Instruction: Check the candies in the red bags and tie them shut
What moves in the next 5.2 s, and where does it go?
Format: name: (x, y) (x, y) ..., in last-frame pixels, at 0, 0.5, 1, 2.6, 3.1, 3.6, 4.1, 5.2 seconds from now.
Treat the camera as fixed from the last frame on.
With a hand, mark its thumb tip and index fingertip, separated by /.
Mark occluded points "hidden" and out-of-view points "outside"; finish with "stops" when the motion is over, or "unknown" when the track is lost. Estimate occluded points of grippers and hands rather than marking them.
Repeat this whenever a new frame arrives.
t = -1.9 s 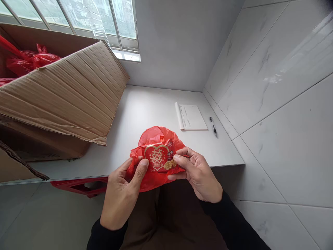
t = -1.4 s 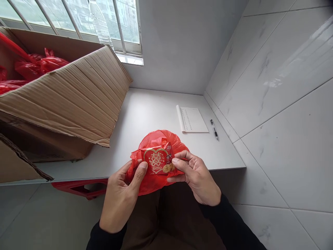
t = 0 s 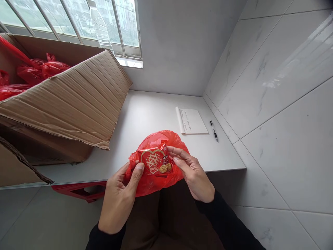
red plastic candy bag: (159, 162) (162, 161) (162, 160) (154, 159) (165, 163) (152, 157) (145, 154) (126, 130)
red snack packet with gold heart: (154, 160) (152, 158) (155, 157) (160, 144) hidden hidden hidden hidden
left hand: (146, 165)/(147, 159) (144, 164)/(144, 160) (144, 163)/(141, 153) unknown
right hand: (174, 157)/(166, 148) (180, 153)/(172, 144) (167, 157)/(163, 153) (193, 133)/(191, 137) (158, 129)/(144, 126) (147, 115)/(140, 112) (141, 106)/(133, 105) (129, 90)/(135, 91)

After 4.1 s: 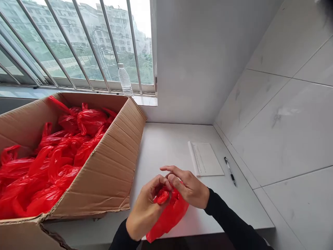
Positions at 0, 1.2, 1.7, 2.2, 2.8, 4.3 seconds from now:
red plastic candy bag: (169, 214) (146, 176) (149, 169) stops
red plastic candy bag: hidden (30, 213) (19, 207) (3, 199) (175, 217) (178, 204)
right hand: (172, 178)/(163, 171) (155, 147)/(158, 142) (179, 167)/(180, 157) (188, 172)/(185, 166) (182, 191)/(177, 184) (227, 210)/(226, 192)

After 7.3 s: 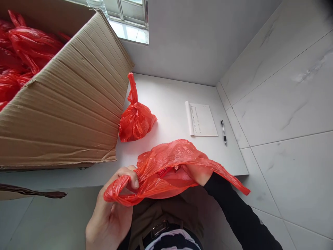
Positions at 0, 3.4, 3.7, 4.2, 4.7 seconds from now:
red plastic candy bag: (169, 169) (168, 172) (163, 173) (168, 174) (171, 170)
left hand: (117, 182)/(137, 192) (121, 195)/(139, 176) (118, 193)/(135, 176) (117, 200)/(125, 181) (152, 195)/(158, 185)

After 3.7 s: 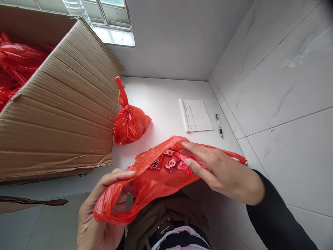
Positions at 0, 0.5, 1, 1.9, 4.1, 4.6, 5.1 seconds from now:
red plastic candy bag: (161, 172) (165, 173) (167, 168) (152, 166) (147, 103) stops
left hand: (110, 194)/(128, 177) (111, 201)/(119, 182) (143, 193)/(148, 182) (185, 186)/(180, 179) outside outside unknown
right hand: (189, 161)/(179, 152) (239, 165)/(233, 159) (227, 163)/(223, 157) (169, 188)/(156, 189) (144, 92)/(151, 81) (177, 112)/(177, 103) (130, 124)/(118, 82)

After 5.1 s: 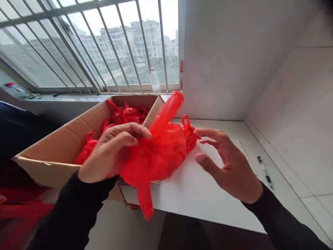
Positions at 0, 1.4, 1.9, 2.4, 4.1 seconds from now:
red plastic candy bag: hidden (208, 183) (202, 181) (204, 182) (197, 190)
right hand: (201, 155)/(199, 139) (224, 185)/(224, 187) (220, 183)/(221, 185) (226, 187)/(230, 195) (194, 195)/(188, 194)

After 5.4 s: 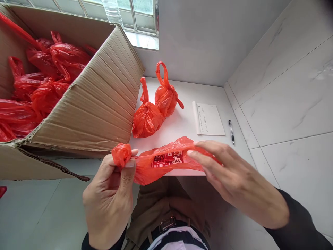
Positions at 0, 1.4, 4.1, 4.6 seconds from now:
red plastic candy bag: (166, 160) (167, 161) (166, 105) (166, 105)
red plastic candy bag: (16, 118) (16, 118) outside hidden
left hand: (135, 161)/(136, 151) (152, 159)/(174, 150) outside unknown
right hand: (212, 166)/(189, 153) (172, 140)/(161, 140) (178, 142)/(181, 137) (189, 140)/(184, 135)

